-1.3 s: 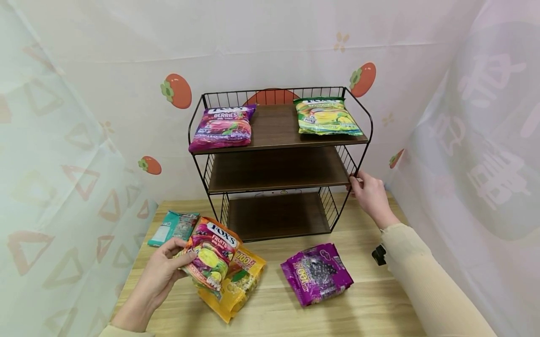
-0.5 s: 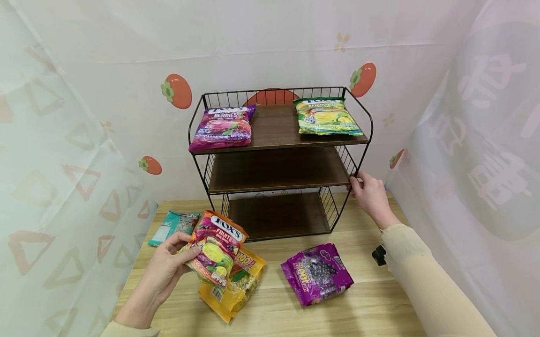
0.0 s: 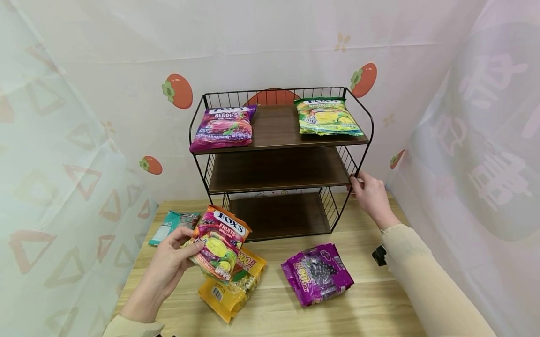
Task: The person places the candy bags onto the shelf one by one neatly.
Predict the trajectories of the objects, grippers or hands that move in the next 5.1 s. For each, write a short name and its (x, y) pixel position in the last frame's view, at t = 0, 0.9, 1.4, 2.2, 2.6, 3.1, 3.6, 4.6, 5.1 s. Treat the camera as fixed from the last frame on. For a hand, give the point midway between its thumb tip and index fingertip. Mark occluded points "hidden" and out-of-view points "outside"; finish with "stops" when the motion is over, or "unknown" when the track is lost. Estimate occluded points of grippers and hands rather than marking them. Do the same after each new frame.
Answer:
orange and red Fox's Fruits candy bag: (219, 242) (224, 233) (226, 226) (230, 214) (230, 208) (231, 203) (231, 200) stops
left hand: (194, 241) (199, 232) (201, 225) (204, 212) (205, 206) (205, 202) stops

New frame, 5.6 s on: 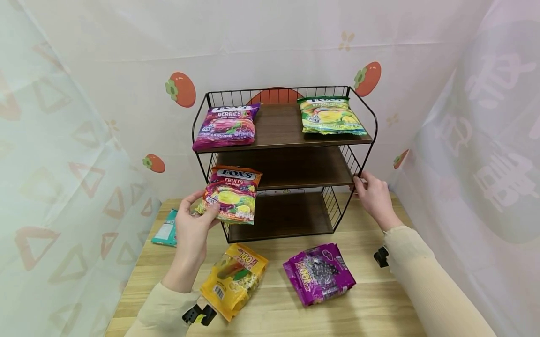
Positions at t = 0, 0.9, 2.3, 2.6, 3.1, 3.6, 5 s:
orange and red Fox's Fruits candy bag: (232, 195) (232, 193) (234, 191) (234, 190) (234, 189) (235, 186) (235, 182)
left hand: (205, 197) (215, 205) (227, 209) (228, 210) (230, 209) (230, 206) (233, 199)

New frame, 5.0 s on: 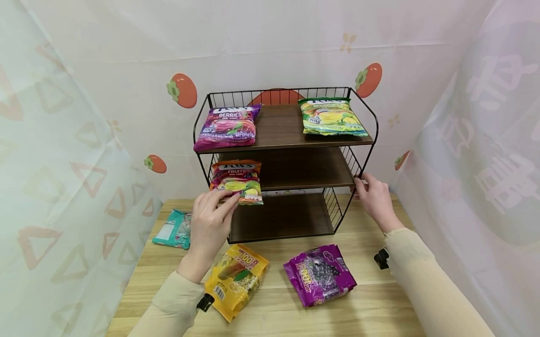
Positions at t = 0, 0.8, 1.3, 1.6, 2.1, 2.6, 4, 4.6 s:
orange and red Fox's Fruits candy bag: (236, 183) (237, 181) (238, 182) (239, 180) (238, 176) (238, 174) stops
left hand: (234, 200) (231, 198) (232, 198) (231, 195) (230, 191) (231, 189) (231, 183) (232, 184)

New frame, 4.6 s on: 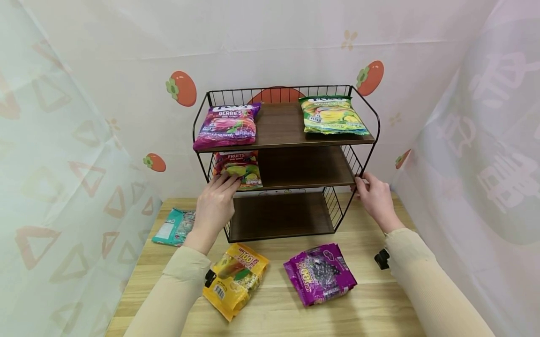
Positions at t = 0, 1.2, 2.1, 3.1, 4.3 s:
left hand: (231, 183) (224, 197) (207, 213) (190, 218) (186, 227)

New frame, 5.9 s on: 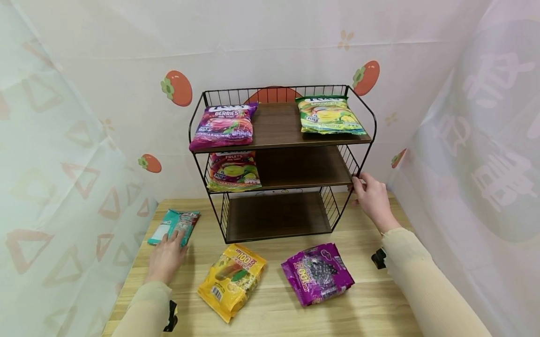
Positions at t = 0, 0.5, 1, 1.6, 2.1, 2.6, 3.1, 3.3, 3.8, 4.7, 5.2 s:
teal Fox's candy bag: (175, 227) (175, 227) (175, 227) (175, 227) (177, 228) (177, 235) (174, 240) (173, 241) (172, 244) (187, 238) (195, 252)
left hand: (181, 241) (180, 243) (182, 242) (183, 246) (179, 254) (173, 261) (173, 264) (173, 265) (172, 265) (176, 240) (180, 236)

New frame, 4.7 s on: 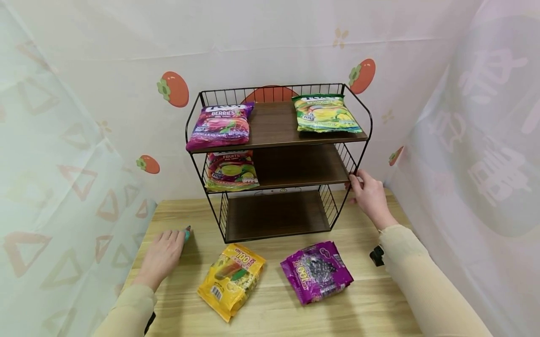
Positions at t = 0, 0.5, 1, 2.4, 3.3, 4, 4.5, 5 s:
teal Fox's candy bag: (184, 237) (191, 250) (201, 248) (242, 252) (272, 265) (280, 270) (278, 268) (276, 266)
left hand: (174, 241) (178, 236) (186, 238) (235, 238) (266, 258) (284, 255) (276, 261) (264, 255)

